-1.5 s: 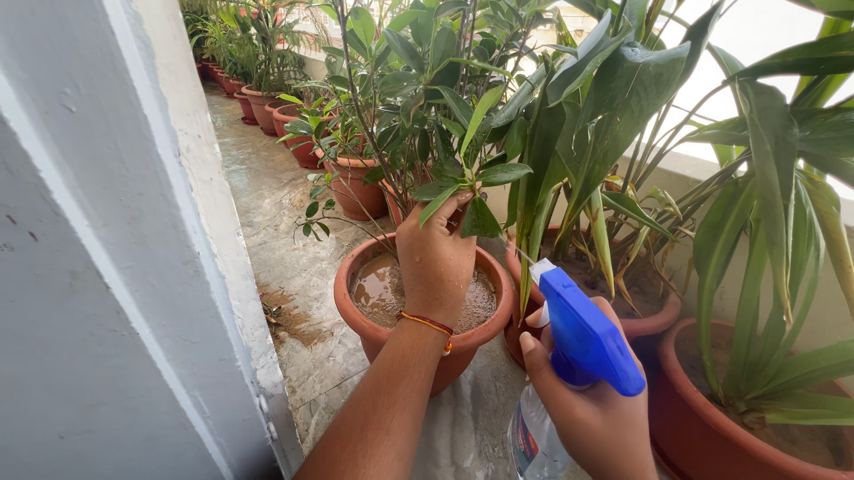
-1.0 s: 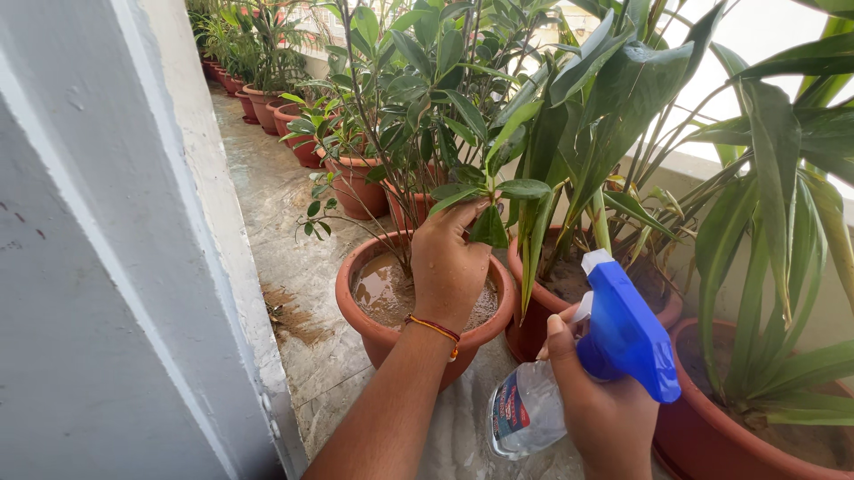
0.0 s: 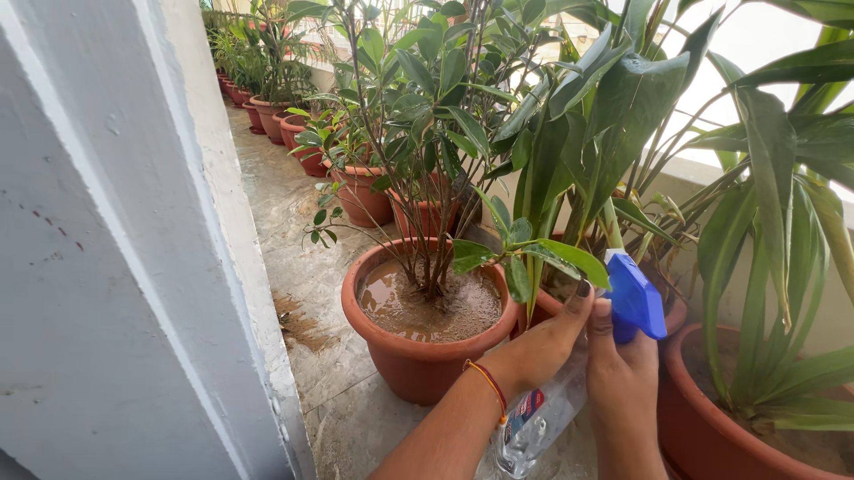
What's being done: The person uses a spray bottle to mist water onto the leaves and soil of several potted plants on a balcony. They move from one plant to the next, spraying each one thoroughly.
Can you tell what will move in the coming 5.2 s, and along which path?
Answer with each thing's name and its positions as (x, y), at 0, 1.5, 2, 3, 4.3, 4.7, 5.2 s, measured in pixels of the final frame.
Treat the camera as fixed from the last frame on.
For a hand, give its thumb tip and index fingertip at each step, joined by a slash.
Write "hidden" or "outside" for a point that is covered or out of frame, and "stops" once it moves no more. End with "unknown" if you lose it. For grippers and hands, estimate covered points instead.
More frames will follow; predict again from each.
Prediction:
clear spray bottle with blue trigger head: (580, 363) (452, 285) (435, 289) (432, 284) (442, 289) (447, 293) (435, 290)
left hand: (582, 296)/(605, 291) (462, 247)/(455, 234) (443, 247)/(436, 245) (440, 248)/(430, 236) (459, 260)/(446, 248) (461, 263)/(447, 251) (443, 256)/(431, 244)
right hand: (604, 304)/(599, 289) (422, 370)/(480, 317) (427, 374)/(477, 313) (427, 363)/(476, 304) stops

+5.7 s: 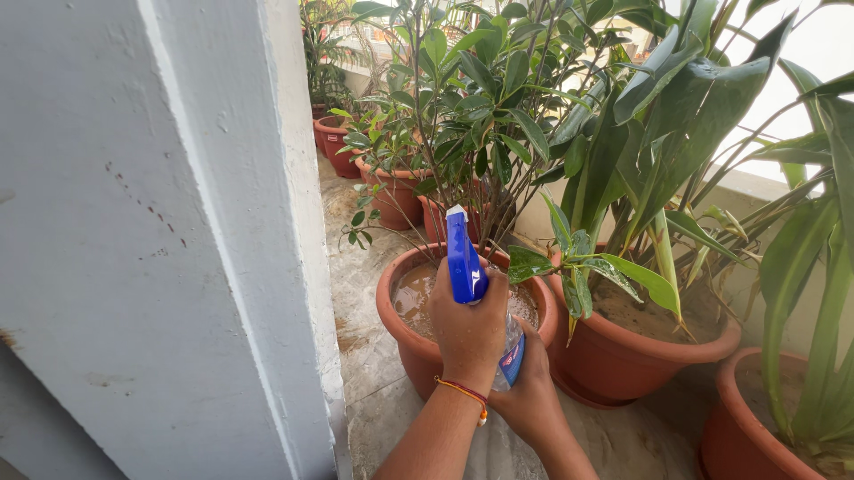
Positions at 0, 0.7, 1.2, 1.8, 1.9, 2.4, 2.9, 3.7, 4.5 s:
clear spray bottle with blue trigger head: (482, 301) (497, 298) (510, 307) (512, 318) (518, 340) (519, 377) stops
left hand: (495, 266)/(484, 260) (522, 270)/(507, 264) (540, 282)/(524, 269) (544, 292)/(525, 275) (556, 305)/(529, 281) (505, 309)/(503, 290) (497, 309)/(521, 336) (477, 302)/(510, 323) (451, 319)/(453, 314)
right hand: (466, 383)/(514, 316) (464, 377)/(517, 317) (466, 367)/(515, 324) (480, 371)/(536, 297) (487, 376)/(536, 301) (509, 350)/(511, 329) (523, 310)/(519, 318) (525, 305)/(525, 291) (496, 356)/(501, 333)

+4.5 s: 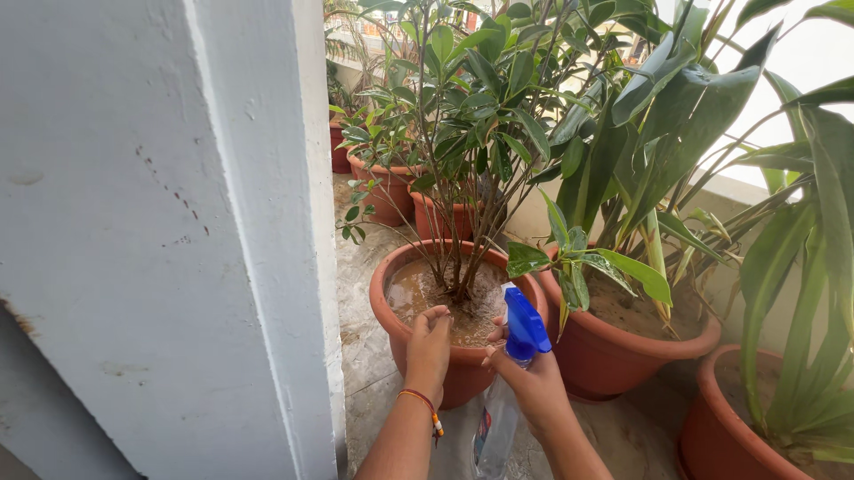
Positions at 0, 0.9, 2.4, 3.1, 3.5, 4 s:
clear spray bottle with blue trigger head: (512, 373) (455, 349) (462, 318) (450, 302) (465, 302) (487, 306)
left hand: (446, 315)/(448, 310) (473, 284)/(463, 280) (489, 255)/(478, 256) (474, 247)/(463, 251) (502, 257)/(488, 252) (528, 276)/(511, 264)
right hand: (491, 352)/(496, 329) (493, 369)/(519, 326) (483, 391)/(507, 331) stops

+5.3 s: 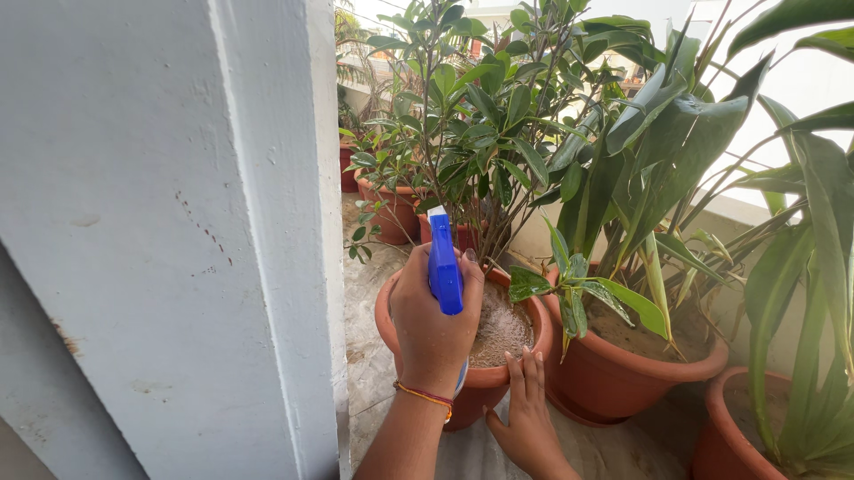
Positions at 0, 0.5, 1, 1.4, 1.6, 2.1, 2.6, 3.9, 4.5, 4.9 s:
clear spray bottle with blue trigger head: (448, 313) (441, 319) (440, 320) (443, 318) (445, 316) (450, 322) (453, 315) (466, 317) (457, 312) (451, 314)
left hand: (468, 255)/(455, 262) (457, 259)/(447, 271) (454, 258)/(441, 264) (462, 262)/(443, 262) (466, 268)/(446, 260) (477, 279)/(457, 268) (482, 271)/(460, 264) (498, 291)/(488, 275) (483, 275)/(466, 272) (474, 274)/(455, 269)

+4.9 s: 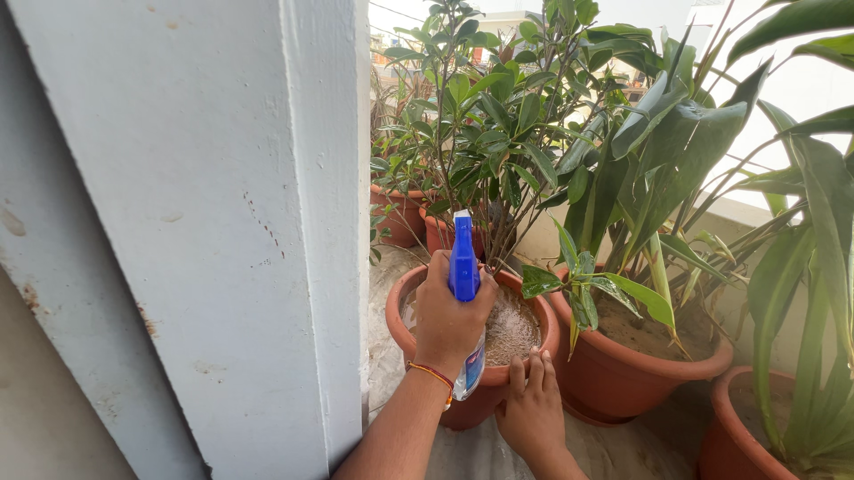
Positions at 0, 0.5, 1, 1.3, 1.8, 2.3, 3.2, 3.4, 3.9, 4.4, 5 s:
clear spray bottle with blue trigger head: (466, 309) (474, 313) (478, 317) (480, 317) (483, 317) (480, 317) (472, 311) stops
left hand: (487, 271)/(469, 267) (507, 285)/(496, 277) (510, 290)/(501, 272) (514, 293)/(507, 279) (517, 299)/(518, 270) (512, 295)/(506, 275) (498, 279)/(489, 268) (490, 276)/(482, 264) (488, 274)/(479, 259) (490, 274)/(481, 265) (491, 279)/(483, 265)

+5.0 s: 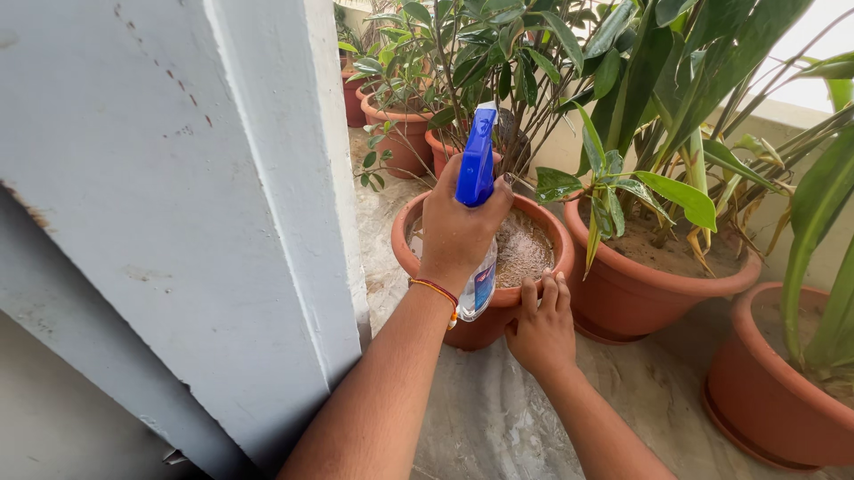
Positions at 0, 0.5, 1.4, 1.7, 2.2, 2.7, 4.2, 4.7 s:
clear spray bottle with blue trigger head: (475, 220) (477, 223) (479, 220) (489, 214) (490, 209) (491, 206) stops
left hand: (503, 181)/(493, 167) (507, 183)/(497, 169) (527, 185)/(501, 169) (526, 197)/(498, 150) (520, 214)/(509, 193) (528, 217)/(514, 184) (522, 235)/(482, 194) (515, 236)/(482, 204)
right hand: (516, 321)/(529, 279) (516, 320)/(530, 276) (492, 247)/(503, 196) (494, 244)/(496, 167) (465, 175)/(491, 141) (469, 165)/(480, 155) (482, 155)/(506, 149) (477, 160)/(502, 140)

